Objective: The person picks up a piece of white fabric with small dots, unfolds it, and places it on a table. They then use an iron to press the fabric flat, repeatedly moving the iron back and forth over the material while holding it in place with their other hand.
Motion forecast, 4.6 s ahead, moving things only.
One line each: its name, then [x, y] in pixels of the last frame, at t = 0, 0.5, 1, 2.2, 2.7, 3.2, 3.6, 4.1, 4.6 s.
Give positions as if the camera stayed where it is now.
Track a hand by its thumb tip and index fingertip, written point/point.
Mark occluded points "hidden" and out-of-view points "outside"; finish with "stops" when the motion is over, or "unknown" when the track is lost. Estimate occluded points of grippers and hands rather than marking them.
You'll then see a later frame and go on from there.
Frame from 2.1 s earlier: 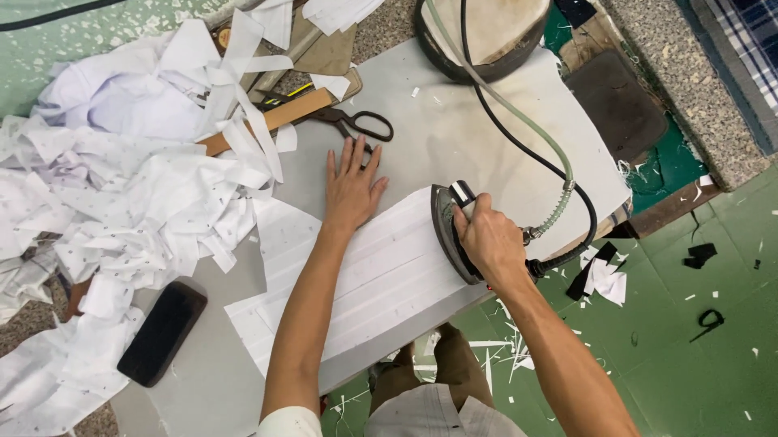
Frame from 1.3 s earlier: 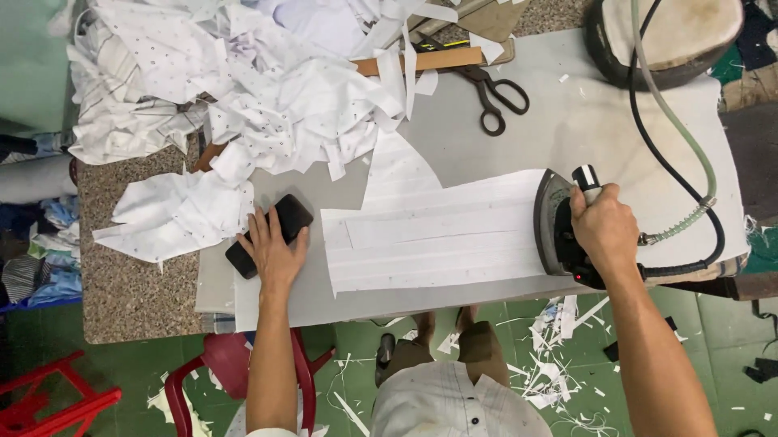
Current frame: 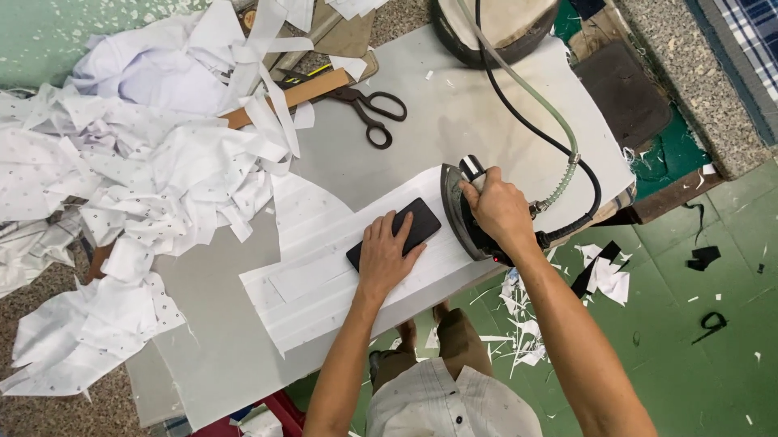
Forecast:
steam iron: [472, 212] [472, 211] [477, 213] [575, 132] [567, 136] [560, 146] [517, 156] [380, 231] [417, 218]
black phone-shaped block: [394, 235] [394, 235] [397, 235] [474, 186] [520, 226] [425, 236] [295, 302] [224, 326] [261, 338]
left hand: [424, 244]/[411, 215] [425, 245]/[411, 215] [424, 244]/[411, 213] [485, 188]/[459, 175] [535, 253]/[532, 216] [440, 248]/[419, 224] [314, 298]/[285, 290] [251, 316]/[222, 312] [476, 258]/[462, 255]
right hand: [460, 185]/[485, 186] [461, 184]/[484, 191] [464, 183]/[485, 189] [612, 149]/[596, 131] [569, 154]/[585, 108] [588, 156]/[581, 115] [509, 173]/[506, 140] [369, 262]/[360, 235] [406, 247]/[404, 224]

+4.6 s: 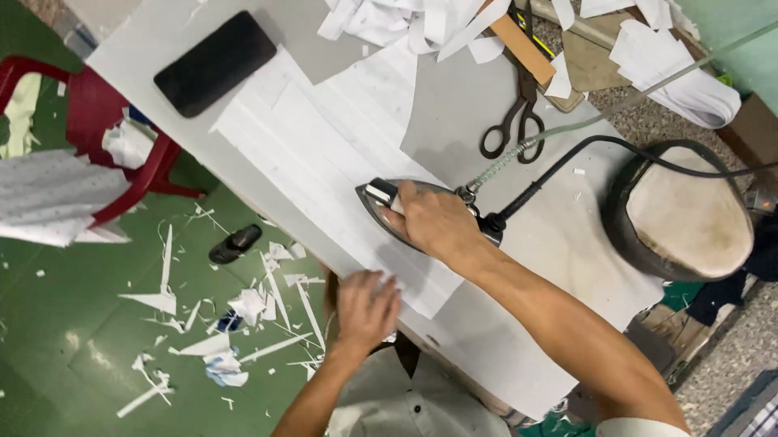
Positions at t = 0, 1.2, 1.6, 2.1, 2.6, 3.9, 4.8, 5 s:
steam iron: [419, 215] [418, 224] [449, 252] [457, 245] [457, 240] [398, 197] stops
black phone-shaped block: [215, 63] [215, 63] [215, 63] [215, 63] [215, 36] [198, 34] stops
left hand: [398, 294]/[396, 279] [483, 274]/[467, 264] [453, 322]/[442, 297] [313, 192]/[307, 171] [236, 65]/[221, 24] [303, 168]/[313, 129] outside outside
right hand: [383, 214]/[407, 203] [379, 215]/[402, 205] [420, 242]/[443, 236] [427, 243]/[451, 231] [427, 245]/[448, 232] [367, 200]/[392, 187] [416, 257]/[409, 222] [404, 251]/[408, 217]

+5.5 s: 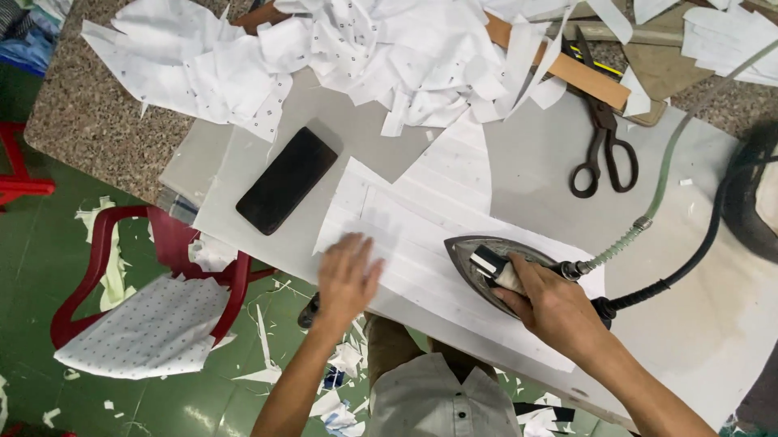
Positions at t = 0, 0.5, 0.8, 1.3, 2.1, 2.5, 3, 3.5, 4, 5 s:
steam iron: [515, 277] [515, 276] [515, 277] [488, 261] [487, 259] [486, 259] [569, 303] [707, 365] [705, 353] [471, 249]
left hand: [383, 260]/[374, 240] [414, 262]/[406, 220] [416, 260]/[406, 220] [419, 260]/[409, 221] [395, 256]/[382, 233] [404, 255]/[390, 217] [401, 257]/[391, 220] [400, 253]/[394, 217] [401, 253]/[395, 217] [393, 250]/[379, 214]
right hand: [503, 292]/[510, 256] [497, 293]/[505, 261] [492, 288]/[513, 263] [468, 272]/[480, 247] [465, 270]/[481, 244] [464, 268]/[479, 244] [553, 319]/[568, 297] [728, 346]/[756, 368] [712, 337]/[740, 345] [453, 265]/[464, 233]

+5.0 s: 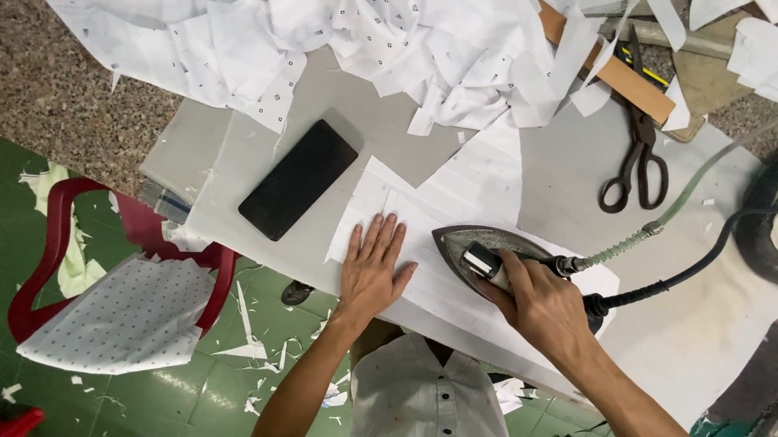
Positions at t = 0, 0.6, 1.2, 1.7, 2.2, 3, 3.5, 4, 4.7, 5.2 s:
steam iron: [506, 269] [506, 270] [505, 271] [529, 277] [515, 277] [468, 248] [426, 212] [429, 227] [427, 232] [388, 220]
black phone-shaped block: [298, 180] [298, 180] [298, 180] [298, 180] [298, 180] [298, 180] [299, 177] [330, 254] [510, 274] [525, 276]
left hand: [418, 263]/[405, 224] [401, 254]/[380, 218] [381, 249]/[360, 220] [383, 247]/[363, 218] [388, 250]/[367, 221] [396, 251]/[382, 213] [343, 202]/[316, 167] [355, 265]/[316, 238] [556, 291]/[533, 308] [543, 288]/[562, 283]
right hand: [487, 286]/[502, 254] [526, 344]/[523, 272] [494, 290]/[499, 248] [530, 313]/[529, 273] [551, 320]/[548, 294] [443, 253]/[458, 222] [400, 218]/[425, 194] [408, 222]/[418, 187] [393, 222]/[425, 208] [356, 215]/[379, 178]

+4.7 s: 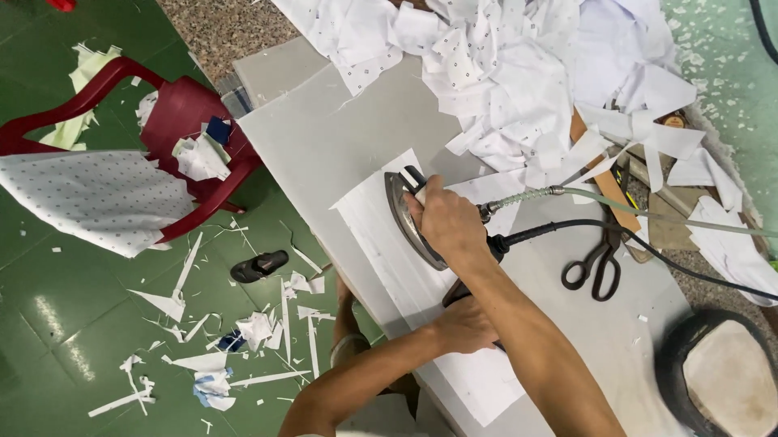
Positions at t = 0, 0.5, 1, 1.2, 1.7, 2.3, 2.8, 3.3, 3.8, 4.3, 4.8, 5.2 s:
steam iron: [428, 218] [403, 194] [411, 206] [411, 206] [415, 209] [413, 206] [401, 189] [397, 185] [397, 184] [399, 182] [431, 138] [508, 252]
black phone-shaped block: [468, 306] [479, 314] [457, 294] [456, 292] [469, 296] [466, 294] [453, 289] [454, 287] [446, 284] [445, 286] [429, 253] [399, 186]
left hand: [501, 337]/[478, 337] [491, 329]/[509, 329] [491, 327]/[470, 321] [493, 346]/[485, 321] [492, 344]/[509, 315] [495, 338]/[475, 319] [477, 318]/[472, 306] [475, 323]/[473, 304] [480, 319]/[463, 305] [478, 321]/[462, 309] [448, 277]/[462, 263] [409, 191]/[420, 176]
right hand: [407, 196]/[436, 200] [382, 176]/[413, 160] [385, 188]/[410, 188] [384, 186]/[411, 187] [393, 191]/[407, 175] [385, 192]/[412, 181] [377, 178]/[403, 172] [372, 168]/[399, 165] [373, 168]/[397, 164] [372, 167]/[396, 163] [391, 137]/[419, 116] [484, 243]/[515, 229]

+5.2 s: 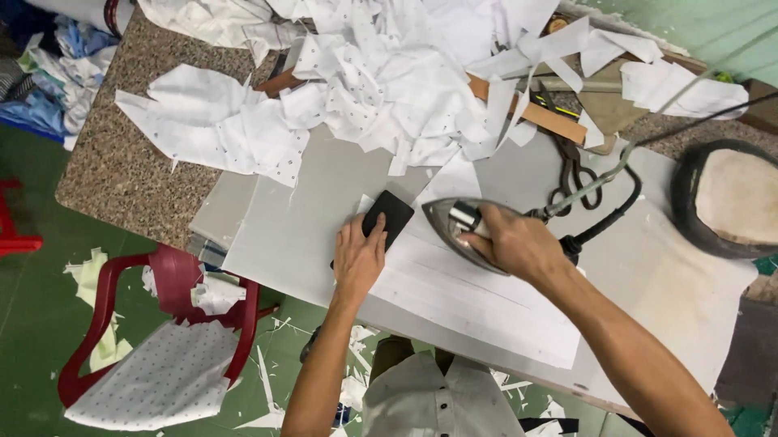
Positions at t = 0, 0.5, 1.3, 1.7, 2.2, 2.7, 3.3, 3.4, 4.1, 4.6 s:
steam iron: [489, 234] [471, 276] [538, 304] [537, 307] [519, 293] [458, 272] [457, 276] [457, 275] [457, 269] [534, 296]
black phone-shaped block: [376, 229] [377, 233] [378, 233] [377, 235] [356, 223] [294, 204] [292, 204] [293, 204] [347, 230] [424, 252]
left hand: [384, 232]/[385, 214] [384, 233]/[385, 216] [383, 232]/[385, 214] [397, 240]/[385, 216] [374, 230]/[368, 204] [314, 209]/[303, 184] [314, 211]/[295, 183] [313, 211]/[294, 183] [354, 248]/[378, 218] [419, 274]/[455, 245]
right hand: [465, 241]/[483, 212] [440, 274]/[457, 264] [522, 313]/[529, 284] [551, 326]/[548, 305] [496, 296]/[507, 275] [439, 275]/[451, 259] [436, 273]/[447, 257] [436, 273]/[446, 258] [444, 268]/[450, 253] [534, 295]/[528, 282]

